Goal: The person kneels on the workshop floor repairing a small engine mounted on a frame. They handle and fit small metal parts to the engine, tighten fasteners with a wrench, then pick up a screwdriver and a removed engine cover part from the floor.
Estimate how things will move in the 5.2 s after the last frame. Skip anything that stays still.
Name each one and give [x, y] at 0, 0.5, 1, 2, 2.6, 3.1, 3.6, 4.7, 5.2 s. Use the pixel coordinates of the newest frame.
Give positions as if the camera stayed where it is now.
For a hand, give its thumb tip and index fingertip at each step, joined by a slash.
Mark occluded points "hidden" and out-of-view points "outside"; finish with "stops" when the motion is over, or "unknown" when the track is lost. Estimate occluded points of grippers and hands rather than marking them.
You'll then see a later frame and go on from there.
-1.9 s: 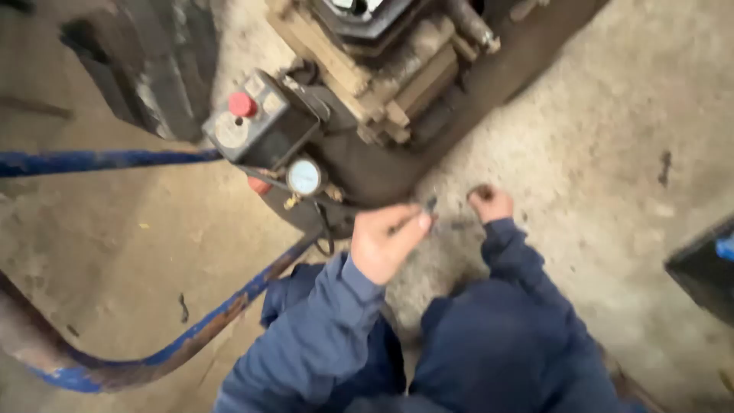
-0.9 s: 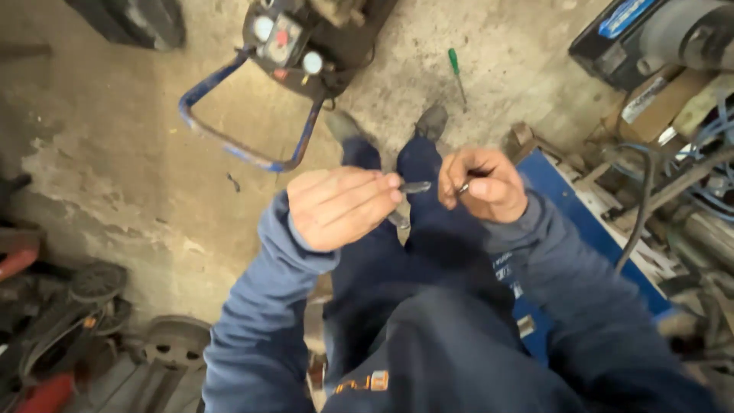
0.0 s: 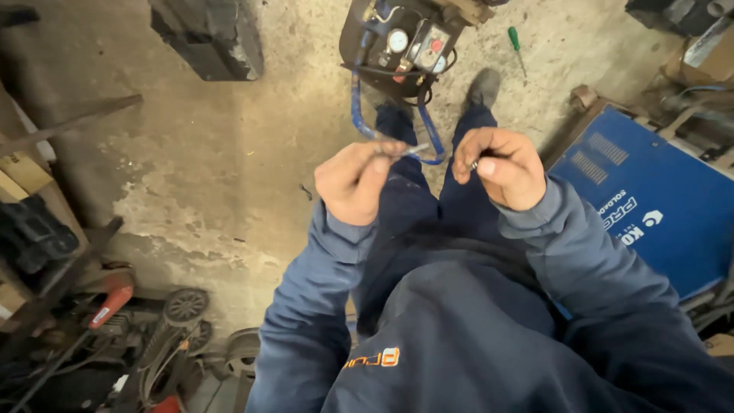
curved flat metal strip: [404, 151] [413, 159] [411, 157] [401, 156] [406, 163] [405, 173] [398, 162] [408, 183] [410, 183]
small silver screw: [474, 165] [442, 138] [439, 140] [434, 135] [438, 144] [430, 161] [420, 146] [433, 170] [441, 174]
left hand: [394, 167]/[397, 156] [390, 162]/[399, 152] [393, 160]/[401, 147] [379, 160]/[393, 143] [380, 163]/[393, 148] [379, 170]/[396, 161] [377, 168]/[382, 151] [392, 200]/[389, 179] [408, 203]/[396, 182]
right hand: [484, 168]/[471, 166] [453, 131]/[436, 141] [446, 134]/[435, 144] [442, 128]/[431, 142] [445, 134]/[433, 138] [438, 163]/[428, 154] [417, 161]/[420, 136] [430, 182]/[417, 166] [427, 192]/[421, 170]

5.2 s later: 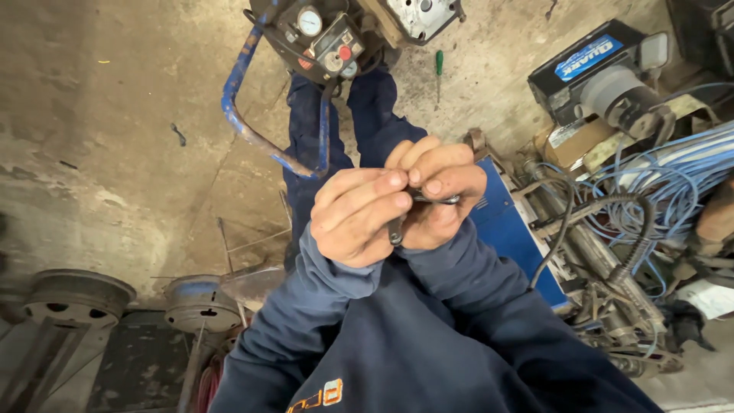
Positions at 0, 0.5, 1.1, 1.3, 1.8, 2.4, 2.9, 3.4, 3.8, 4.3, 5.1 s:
curved flat metal strip: [415, 197] [381, 216] [387, 166] [373, 157] [360, 143] [356, 143] [381, 139] [383, 130] [381, 127] [391, 127] [430, 88]
small silver screw: [454, 198] [444, 195] [417, 157] [397, 147] [386, 141] [386, 140] [409, 116] [406, 101] [407, 100] [410, 105] [438, 85]
left hand: [394, 211]/[401, 192] [407, 191]/[397, 188] [375, 172]/[374, 158] [378, 174]/[371, 134] [385, 143]/[382, 128] [377, 142]/[371, 129] [367, 149]/[366, 135] [369, 134]/[369, 127] [362, 126]/[359, 127] [370, 124]/[369, 125] [429, 81]/[417, 80]
right hand: [445, 219]/[435, 189] [457, 218]/[438, 182] [406, 163]/[405, 147] [395, 154]/[389, 139] [385, 149]/[386, 132] [382, 150]/[380, 134] [410, 127]/[392, 119] [408, 109]/[390, 102] [410, 111]/[392, 96] [426, 117]/[401, 97] [435, 82]/[437, 81]

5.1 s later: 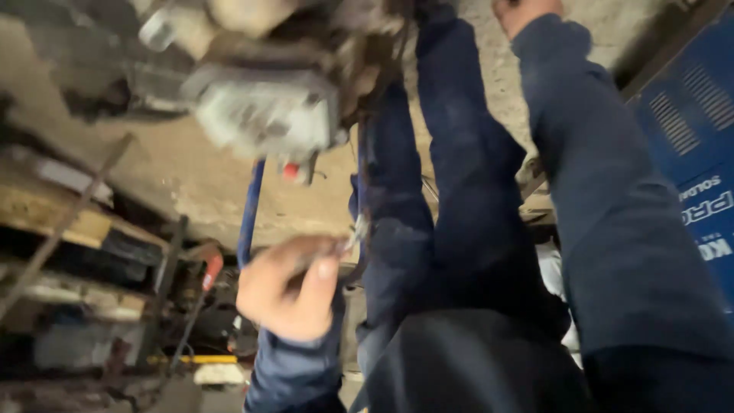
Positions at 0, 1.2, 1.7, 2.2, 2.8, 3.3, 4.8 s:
curved flat metal strip: [344, 245] hidden hidden [391, 305] outside outside outside
small silver screw: [360, 226] hidden hidden [426, 262] outside hidden hidden

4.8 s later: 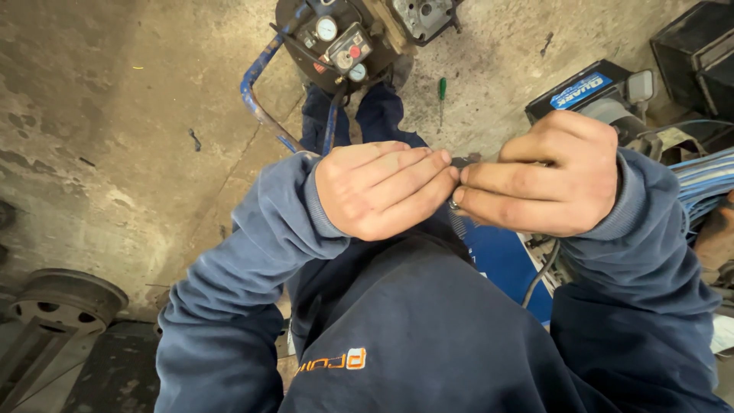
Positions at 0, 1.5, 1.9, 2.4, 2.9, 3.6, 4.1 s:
curved flat metal strip: [459, 164] [450, 165] [444, 150] [446, 144] [447, 137] [433, 124] [428, 116]
small silver screw: [454, 205] hidden [438, 196] [435, 182] [432, 169] hidden hidden
left hand: [429, 173]/[447, 162] [431, 182]/[438, 173] [427, 177]/[433, 167] [420, 169]/[432, 158] [422, 157]/[430, 136] [426, 161]/[421, 139] [415, 145]/[411, 130]
right hand: [462, 194]/[464, 192] [466, 182]/[447, 197] [489, 193]/[509, 180] [480, 150]/[485, 140] [474, 144]/[477, 132] [472, 126]/[473, 114] [464, 125]/[469, 115]

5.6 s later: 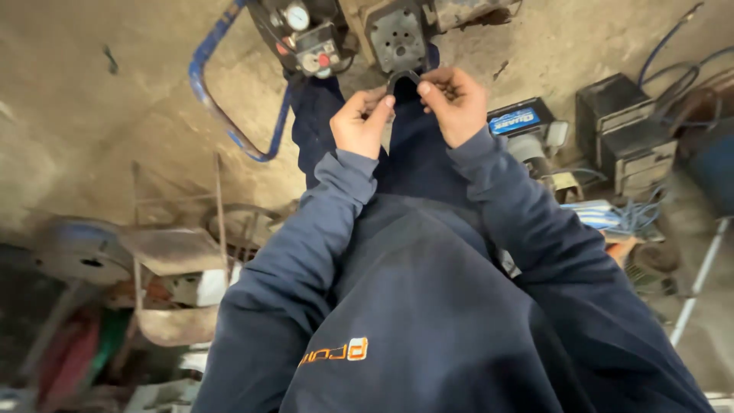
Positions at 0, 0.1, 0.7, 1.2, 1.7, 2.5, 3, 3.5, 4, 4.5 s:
curved flat metal strip: [401, 73] [403, 71] [406, 60] [405, 60] [402, 57] [399, 60] [397, 65] hidden hidden hidden
left hand: [389, 101]/[387, 93] [393, 98]/[389, 89] [400, 86]/[394, 78] [400, 84]/[393, 79] [398, 82]/[387, 75] [392, 84]/[381, 76] [394, 82]/[386, 76] [392, 82]/[386, 80] [396, 76]/[388, 82] [398, 74]/[388, 79]
right hand: [425, 86]/[425, 79] [425, 81]/[424, 75] [429, 67]/[431, 59] [428, 68]/[431, 61] [425, 66]/[428, 59] [426, 67]/[430, 60] [418, 70]/[431, 69] [411, 73]/[420, 72] [419, 77]/[416, 68] [431, 67]/[439, 64]

